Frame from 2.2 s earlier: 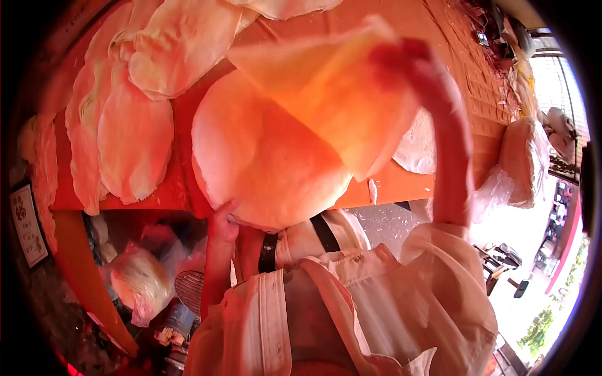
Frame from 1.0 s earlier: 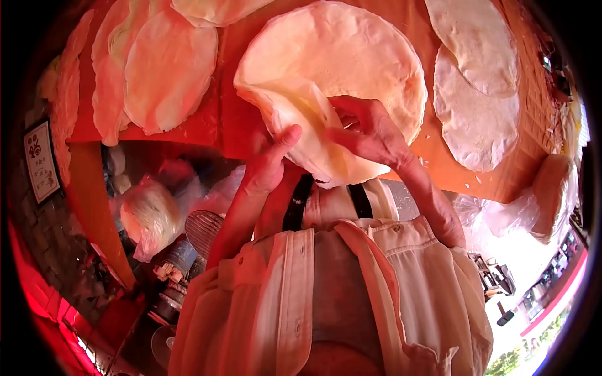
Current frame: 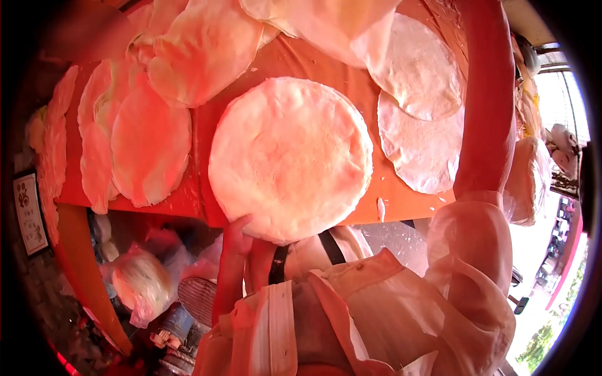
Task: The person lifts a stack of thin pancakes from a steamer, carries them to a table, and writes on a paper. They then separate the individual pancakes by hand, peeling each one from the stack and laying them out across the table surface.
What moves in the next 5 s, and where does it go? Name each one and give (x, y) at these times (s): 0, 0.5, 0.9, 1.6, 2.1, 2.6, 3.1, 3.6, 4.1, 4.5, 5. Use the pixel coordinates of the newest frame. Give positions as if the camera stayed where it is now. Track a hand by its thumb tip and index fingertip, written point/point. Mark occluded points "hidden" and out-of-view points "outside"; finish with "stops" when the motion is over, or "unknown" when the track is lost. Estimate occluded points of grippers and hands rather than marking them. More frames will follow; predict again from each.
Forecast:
stack of thin pancakes: (291, 158) (290, 160) (285, 152) (288, 161) (284, 163) (286, 163) (284, 162) (273, 166) (284, 163) (255, 189) (253, 185)
thin round pancake: (334, 21) (359, 58) (359, 58) (359, 58) (359, 58) (359, 58) (359, 58) (359, 58) (359, 58) hidden hidden
thin round pancake: hidden hidden (268, 156) (293, 141) (448, 89) outside (424, 25) hidden hidden hidden hidden
thin round pancake: hidden hidden hidden hidden hidden hidden hidden (260, 169) (273, 170) (333, 140) (401, 152)
left hand: (248, 215)/(248, 199) (249, 220)/(248, 199) (267, 200)/(265, 176) (252, 203)/(247, 187) (236, 214)/(238, 203) (237, 210)/(237, 196) (238, 218)/(236, 192) (248, 200)/(250, 182) (243, 212)/(241, 194) (207, 219)/(205, 203) (204, 232)/(203, 210)
right hand: outside (405, 84)/(404, 86) (285, 208)/(281, 177) (285, 198)/(292, 195) (511, 96)/(502, 91) outside (310, 170)/(307, 150) (271, 209)/(270, 185) (258, 215)/(266, 205) (393, 134)/(379, 125) (414, 209)/(408, 210)

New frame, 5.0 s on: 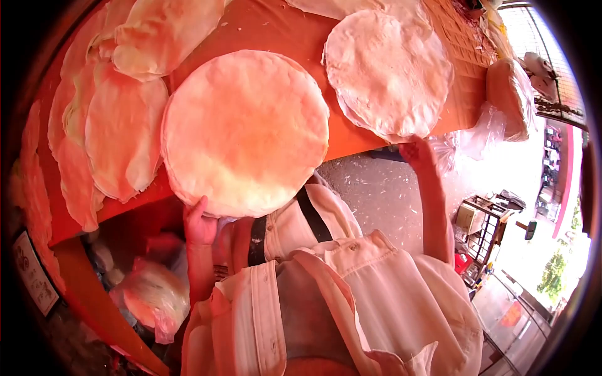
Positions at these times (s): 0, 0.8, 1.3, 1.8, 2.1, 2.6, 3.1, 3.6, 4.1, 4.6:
stack of thin pancakes: (245, 133) (245, 134) (241, 139) (234, 143) (233, 133) (231, 145) (228, 179) (219, 178) (86, 201) (243, 97)
thin round pancake: (388, 75) (363, 96) stops
thin round pancake: hidden (245, 113) (320, 16) (343, 27) stops
thin round pancake: hidden hidden hidden hidden (245, 108) (246, 119) (297, 92) (220, 22) (217, 12) (217, 12)
left hand: (204, 198)/(197, 177) (209, 184)/(204, 171) (205, 199)/(204, 187) (196, 207)/(195, 184) (213, 182)/(214, 167) (207, 188)/(202, 174) (202, 213)/(196, 196) (189, 231)/(178, 212) (57, 233)/(44, 207) (262, 168)/(265, 154)
right hand: (415, 129)/(409, 131) (234, 165)/(242, 166) outside (364, 67)/(358, 68) (227, 184)/(225, 166) (227, 171)/(231, 173) (291, 60)/(283, 62) outside (294, 146)/(291, 147) (364, 135)/(355, 135)

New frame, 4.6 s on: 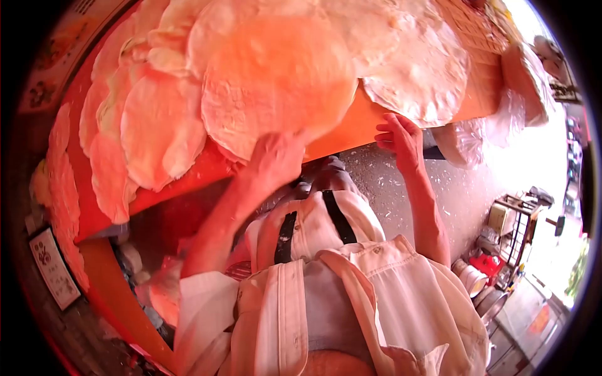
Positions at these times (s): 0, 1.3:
stack of thin pancakes: (277, 86) (268, 95)
left hand: (299, 148)/(301, 134) (275, 194)/(268, 183)
right hand: (392, 114)/(384, 117) (307, 140)/(293, 121)

